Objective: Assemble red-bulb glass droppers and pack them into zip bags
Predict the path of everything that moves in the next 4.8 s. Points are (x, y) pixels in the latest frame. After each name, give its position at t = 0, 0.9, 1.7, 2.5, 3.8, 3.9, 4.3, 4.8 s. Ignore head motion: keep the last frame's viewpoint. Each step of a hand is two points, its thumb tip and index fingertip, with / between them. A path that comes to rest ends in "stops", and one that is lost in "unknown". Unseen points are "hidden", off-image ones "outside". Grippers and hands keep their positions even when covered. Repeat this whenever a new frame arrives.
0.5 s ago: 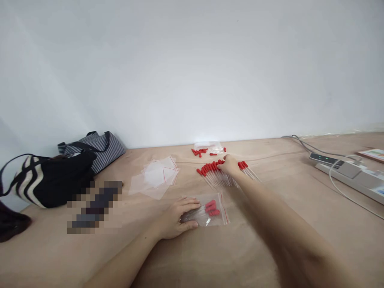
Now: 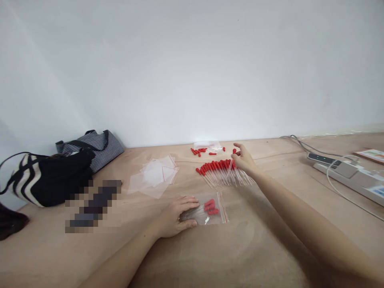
red-bulb glass dropper: (232, 162) (243, 190) (213, 210) (208, 213) (203, 212) stops
red-bulb glass dropper: hidden hidden hidden hidden (237, 170) (237, 169) (237, 189) (229, 198)
left hand: (197, 224)/(201, 206) (197, 223)/(200, 205) (198, 222)/(202, 204) (198, 221)/(200, 203) (193, 221)/(197, 203) (193, 218)/(197, 204) (195, 217)/(200, 204) (196, 218)/(200, 202)
right hand: (232, 157)/(233, 147) (245, 184)/(250, 181) (225, 210)/(217, 209) (221, 218)/(221, 217) (232, 164)/(233, 166) (231, 161)/(233, 164) (240, 174)/(241, 171) (236, 187)/(236, 184)

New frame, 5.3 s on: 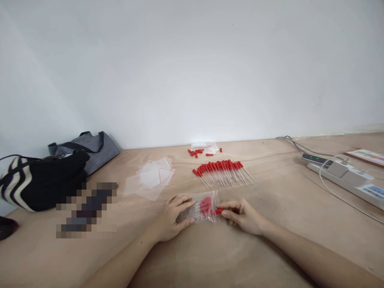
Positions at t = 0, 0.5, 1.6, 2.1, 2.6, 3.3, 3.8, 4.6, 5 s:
clear zip bag: (199, 208) (198, 208) (197, 208) (198, 207) (197, 207) (194, 199) (190, 192) stops
left hand: (192, 220)/(197, 205) (193, 220)/(197, 204) (191, 219)/(195, 198) (190, 211)/(195, 199) (190, 214)/(196, 198) (177, 197)/(185, 188) (182, 212)/(188, 198) (181, 204)/(186, 204) (182, 203)/(185, 204)
right hand: (220, 214)/(214, 212) (215, 212)/(214, 212) (210, 215)/(213, 216) (209, 215)/(211, 221) (206, 217)/(202, 205) (215, 206)/(208, 197) (207, 207)/(200, 197) (201, 210)/(194, 200) (198, 213)/(191, 204)

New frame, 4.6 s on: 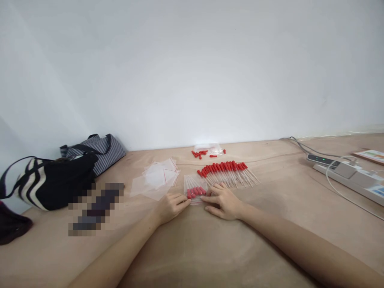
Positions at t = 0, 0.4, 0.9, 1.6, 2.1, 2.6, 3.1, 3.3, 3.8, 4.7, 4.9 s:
clear zip bag: (196, 190) (195, 190) (195, 189) (194, 189) (194, 189) (194, 191) (192, 174) stops
clear zip bag: hidden hidden hidden hidden hidden hidden hidden hidden (150, 187) (191, 211) (191, 209)
red-bulb glass dropper: hidden hidden hidden hidden (203, 179) (203, 179) (203, 179) (203, 179) (204, 180) (226, 198) (227, 195)
left hand: (187, 204)/(192, 204) (188, 202)/(191, 204) (190, 202)/(191, 202) (197, 200)/(197, 201) (187, 201)/(190, 202) (190, 205)/(191, 199) (186, 181)/(192, 180) (188, 178)/(193, 175) (158, 186)/(156, 182) (207, 225)/(205, 221) (211, 228)/(204, 195)
right hand: (207, 210)/(200, 200) (204, 213)/(197, 204) (204, 198)/(205, 202) (201, 199)/(201, 201) (205, 198)/(205, 200) (203, 196)/(210, 198) (220, 198)/(222, 198) (220, 195)/(221, 197) (204, 183)/(207, 185) (234, 203)/(239, 207) (224, 195)/(230, 193)

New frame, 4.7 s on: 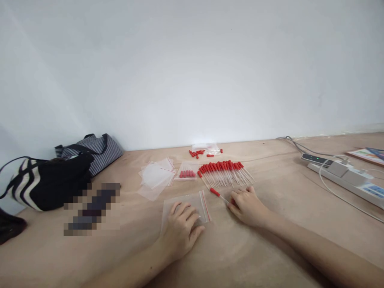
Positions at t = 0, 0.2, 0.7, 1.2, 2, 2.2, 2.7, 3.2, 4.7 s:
clear zip bag: (186, 210) (187, 208) (187, 211) (187, 211) (194, 208) (197, 210) stops
red-bulb glass dropper: (221, 198) (223, 194) (229, 195) (222, 190) (207, 211) (208, 212) (199, 216) stops
left hand: (202, 224)/(200, 220) (206, 227)/(200, 195) (210, 225)/(201, 193) (208, 223)/(202, 194) (215, 221)/(210, 196) (199, 225)/(201, 203) (200, 224)/(202, 205) (197, 219)/(202, 204) (197, 222)/(199, 205)
right hand: (229, 202)/(234, 206) (220, 194)/(225, 192) (226, 185)/(224, 179) (228, 182)/(230, 181) (218, 207)/(215, 208) (219, 206)/(215, 204) (211, 209)/(208, 210) (230, 183)/(229, 185) (227, 186)/(228, 183)

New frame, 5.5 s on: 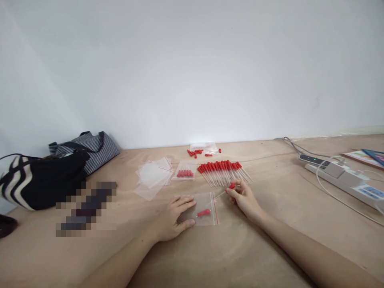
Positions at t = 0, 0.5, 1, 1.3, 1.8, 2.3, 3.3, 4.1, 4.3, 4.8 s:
red-bulb glass dropper: (223, 192) (199, 208) (195, 212) (195, 212) (195, 212) (195, 212) hidden hidden hidden hidden
red-bulb glass dropper: hidden hidden hidden (222, 174) (219, 174) (230, 189) (198, 207) (195, 209) stops
red-bulb glass dropper: hidden hidden hidden hidden hidden hidden hidden (216, 169) (214, 168) (228, 180)
right hand: (227, 189)/(231, 185) (208, 201)/(206, 205) (222, 182)/(222, 185) (215, 176)/(219, 178) (213, 172)/(218, 176) (226, 189)/(235, 171) (205, 199)/(207, 200) (212, 166)/(212, 163) (207, 163)/(208, 165) (235, 162)/(236, 166)

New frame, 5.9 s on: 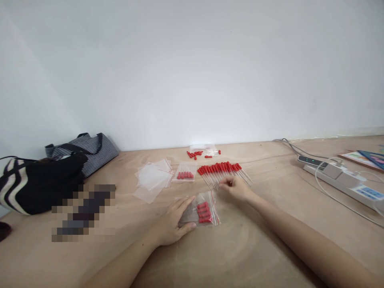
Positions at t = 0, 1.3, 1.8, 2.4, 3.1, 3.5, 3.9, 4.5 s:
clear zip bag: (199, 210) (198, 211) (198, 210) (197, 209) (191, 201) (190, 198) (190, 196) (189, 194)
red-bulb glass dropper: hidden (224, 191) (206, 199) (195, 204) hidden hidden hidden hidden
left hand: (193, 225)/(195, 198) (192, 225)/(194, 198) (193, 224)/(194, 196) (193, 224)/(195, 197) (179, 200)/(185, 195) (185, 219)/(193, 218) (185, 210)/(187, 213) (181, 205)/(181, 210)
right hand: (221, 184)/(220, 187) (227, 185)/(228, 181) (210, 195)/(216, 196) (204, 197)/(203, 198) (210, 213)/(204, 205) (212, 208)/(205, 208) (209, 205)/(206, 205) (207, 200)/(207, 201)

